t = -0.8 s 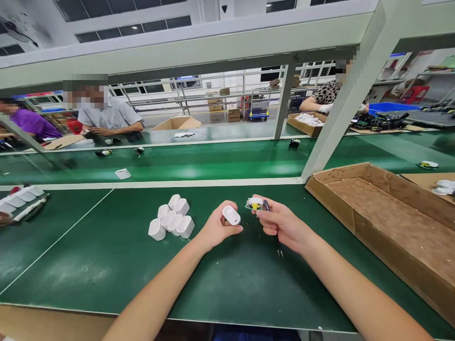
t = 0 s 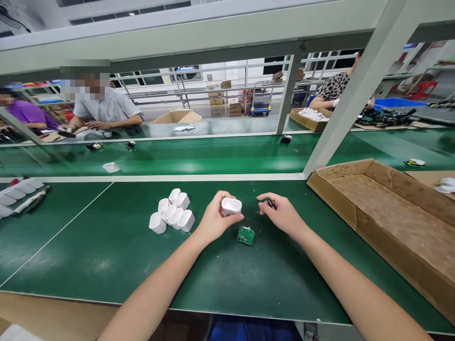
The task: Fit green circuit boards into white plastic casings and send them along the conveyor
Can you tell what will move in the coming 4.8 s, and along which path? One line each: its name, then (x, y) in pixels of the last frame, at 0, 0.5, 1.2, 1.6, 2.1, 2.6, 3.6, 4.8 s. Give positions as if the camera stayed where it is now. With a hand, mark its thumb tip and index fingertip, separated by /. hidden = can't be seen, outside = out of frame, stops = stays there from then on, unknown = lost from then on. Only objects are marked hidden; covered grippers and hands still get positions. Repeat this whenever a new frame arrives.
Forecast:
white plastic casing: (231, 206) (231, 204) (242, 216) (244, 217) (244, 216) (244, 219) (247, 226) (241, 216)
green circuit board: (246, 236) (248, 224) (255, 203) (252, 202) (269, 195) (252, 220) (250, 229) (245, 217)
black tweezers: (271, 204) (273, 212) (277, 226) (273, 210) (284, 216) (272, 227) hidden (265, 216)
left hand: (244, 215)/(232, 202) (244, 216)/(232, 197) (249, 233)/(249, 206) (251, 233)/(252, 208) (249, 228)/(249, 205) (253, 232)/(252, 208) (249, 228)/(252, 211) (244, 220)/(247, 207)
right hand: (258, 202)/(256, 201) (243, 233)/(241, 215) (256, 201)/(254, 194) (254, 198)/(253, 201) (265, 196)/(267, 183) (244, 234)/(245, 210) (243, 231)/(244, 223) (243, 221)/(242, 196)

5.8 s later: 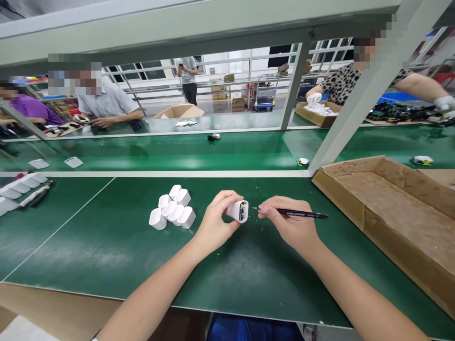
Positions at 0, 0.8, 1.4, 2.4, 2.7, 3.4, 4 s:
black tweezers: (293, 212) (295, 218) hidden hidden (249, 212) (252, 215) (264, 200)
left hand: (238, 218)/(245, 202) (252, 225)/(244, 206) (238, 208)/(242, 200) (239, 214)/(246, 205) (236, 219)/(249, 209) (243, 219)/(251, 213) (245, 220)/(247, 210)
right hand: (261, 204)/(260, 216) (274, 204)/(258, 209) (261, 209)/(248, 202) (265, 215)/(249, 205) (257, 223)/(243, 213) (261, 221)/(247, 213) (264, 201)/(257, 193)

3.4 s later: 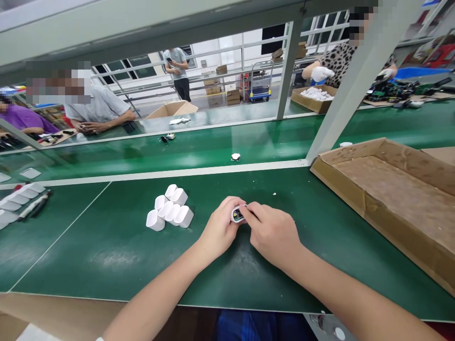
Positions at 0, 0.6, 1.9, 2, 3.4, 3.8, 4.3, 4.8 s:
white plastic casing: (238, 214) (237, 210) (231, 148) (231, 149) (136, 164) stops
black tweezers: (249, 210) (261, 194) (261, 182) (266, 184) (272, 183) (269, 162) (267, 146) (274, 153)
white plastic casing: (184, 216) (184, 216) (184, 216) (184, 216) (240, 205) (243, 207) (246, 207) (232, 198)
green circuit board: (346, 144) (346, 144) (346, 144) (346, 144) (346, 144) (346, 144) (249, 153) (233, 179)
left hand: (240, 214)/(248, 208) (243, 216)/(244, 205) (232, 153)/(229, 146) (225, 155)/(224, 148) (247, 216)/(247, 197) (249, 221)/(246, 190) (249, 224)/(250, 197) (234, 206)/(238, 186)
right hand: (258, 215)/(244, 209) (260, 195)/(253, 187) (269, 185)/(258, 176) (267, 186)/(258, 179) (261, 182)/(271, 195) (282, 172)/(276, 172) (253, 158)/(256, 153) (250, 181)/(258, 174)

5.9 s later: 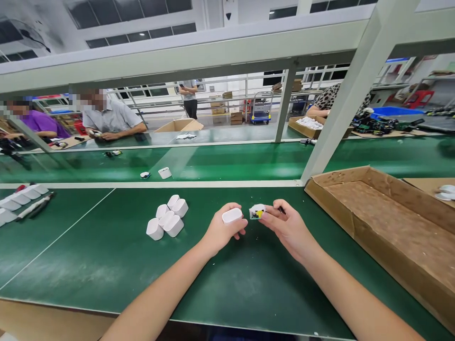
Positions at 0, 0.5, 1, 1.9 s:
black tweezers: (280, 209) (273, 215) (274, 215) (281, 224)
white plastic casing: (232, 216) (238, 223) (241, 224) (248, 239)
green circuit board: (257, 212) (254, 224) (258, 226) (253, 239)
left hand: (249, 220)/(242, 211) (256, 229)/(252, 221) (252, 237)/(253, 215) (266, 258)/(264, 227)
right hand: (262, 213)/(276, 211) (259, 212)/(260, 212) (259, 229)/(266, 211) (250, 252)/(268, 246)

